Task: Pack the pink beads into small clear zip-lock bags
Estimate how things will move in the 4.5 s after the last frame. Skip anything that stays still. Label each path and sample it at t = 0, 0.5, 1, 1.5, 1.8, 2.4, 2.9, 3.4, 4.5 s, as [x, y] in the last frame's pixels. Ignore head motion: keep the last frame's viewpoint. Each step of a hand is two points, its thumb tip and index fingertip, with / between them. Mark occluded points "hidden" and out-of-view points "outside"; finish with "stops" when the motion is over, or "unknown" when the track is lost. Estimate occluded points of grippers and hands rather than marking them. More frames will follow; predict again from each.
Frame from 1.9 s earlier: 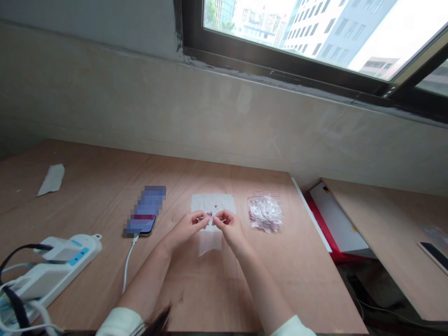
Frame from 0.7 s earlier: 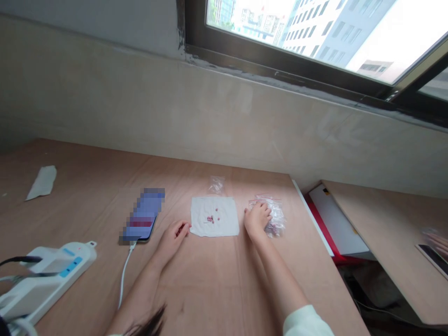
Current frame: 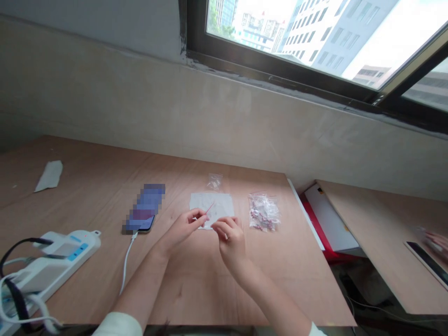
small clear zip-lock bag: [212, 215] [210, 218] [210, 221] [210, 222] [194, 217] [195, 217] [200, 215] [204, 216] [207, 237]
left hand: [208, 218]/[207, 224] [213, 229]/[200, 233] [207, 222]/[197, 229] [194, 223]/[193, 231] [187, 221]/[183, 226] [186, 216]/[182, 223] [191, 211]/[187, 216] [193, 218]/[191, 223] [205, 219]/[202, 227]
right hand: [220, 227]/[211, 231] [209, 222]/[213, 230] [211, 225]/[212, 228] [211, 223]/[207, 219] [209, 217]/[210, 219] [207, 218]/[209, 222] [208, 219]/[209, 218] [213, 216]/[212, 215] [213, 220]/[215, 224]

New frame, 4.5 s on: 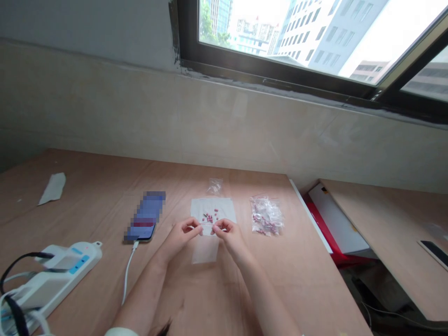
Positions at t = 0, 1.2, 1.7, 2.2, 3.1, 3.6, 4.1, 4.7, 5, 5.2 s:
small clear zip-lock bag: [206, 245] [212, 187] stops
small clear zip-lock bag: hidden hidden hidden [223, 222] [206, 241] [210, 235] [194, 230] [194, 226] [196, 223] [197, 223]
left hand: [204, 226]/[202, 234] [188, 227]/[189, 233] [189, 229]/[190, 236] [198, 221]/[202, 228] [207, 234]/[203, 244] [205, 235]/[204, 240] [188, 231]/[186, 234] [187, 225]/[183, 228] [189, 221]/[184, 221] [189, 220]/[185, 219]
right hand: [213, 226]/[215, 230] [225, 189]/[226, 188] [257, 217]/[252, 213] [237, 235]/[221, 226] [212, 235]/[214, 240] [212, 232]/[210, 231] [209, 227]/[211, 228] stops

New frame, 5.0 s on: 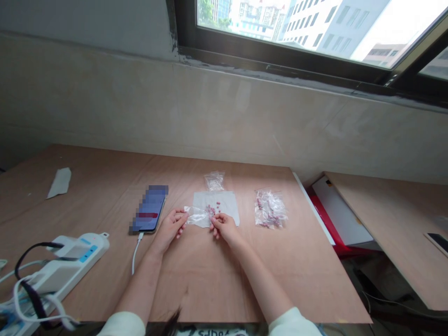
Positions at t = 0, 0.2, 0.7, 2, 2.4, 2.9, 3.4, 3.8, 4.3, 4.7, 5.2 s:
small clear zip-lock bag: [198, 216] [199, 216] [198, 214] [211, 242] [214, 238] [215, 184] [213, 180] stops
small clear zip-lock bag: hidden hidden hidden hidden hidden hidden hidden hidden [247, 214] [217, 223] [212, 227]
left hand: [191, 214]/[187, 214] [192, 212]/[188, 212] [192, 214]/[190, 211] [207, 218]/[204, 227] [208, 219]/[204, 228] [189, 219]/[189, 228] [190, 224]/[189, 231] [192, 224]/[190, 233] [198, 219]/[200, 221] [211, 225]/[211, 228] [211, 224]/[211, 230]
right hand: [210, 217]/[213, 221] [211, 217]/[212, 219] [213, 214]/[213, 216] [216, 220]/[218, 223] [215, 217]/[219, 222] [220, 191]/[221, 196] [256, 212]/[252, 206] [266, 206]/[269, 200] [249, 211]/[244, 208] [228, 223]/[225, 219] [215, 222]/[217, 230]

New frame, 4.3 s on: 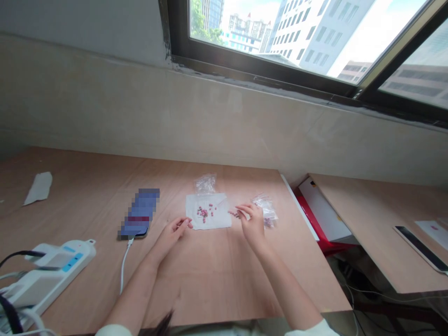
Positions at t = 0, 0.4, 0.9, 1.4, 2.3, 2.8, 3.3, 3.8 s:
small clear zip-lock bag: [238, 214] [209, 223] [204, 227] [209, 221] [187, 219] [193, 219] [196, 216] [197, 226]
left hand: [191, 220]/[193, 222] [203, 226]/[203, 229] [203, 225]/[203, 230] [199, 220]/[201, 221] [178, 222]/[174, 229] [187, 211]/[181, 218] [191, 207]/[185, 214] [185, 227]/[184, 230]
right hand: [240, 211]/[235, 209] [220, 224]/[217, 219] [208, 222]/[210, 230] [210, 222]/[207, 221] [201, 221]/[203, 223] [202, 219]/[205, 221] [205, 219]/[208, 220] [211, 213]/[211, 214]

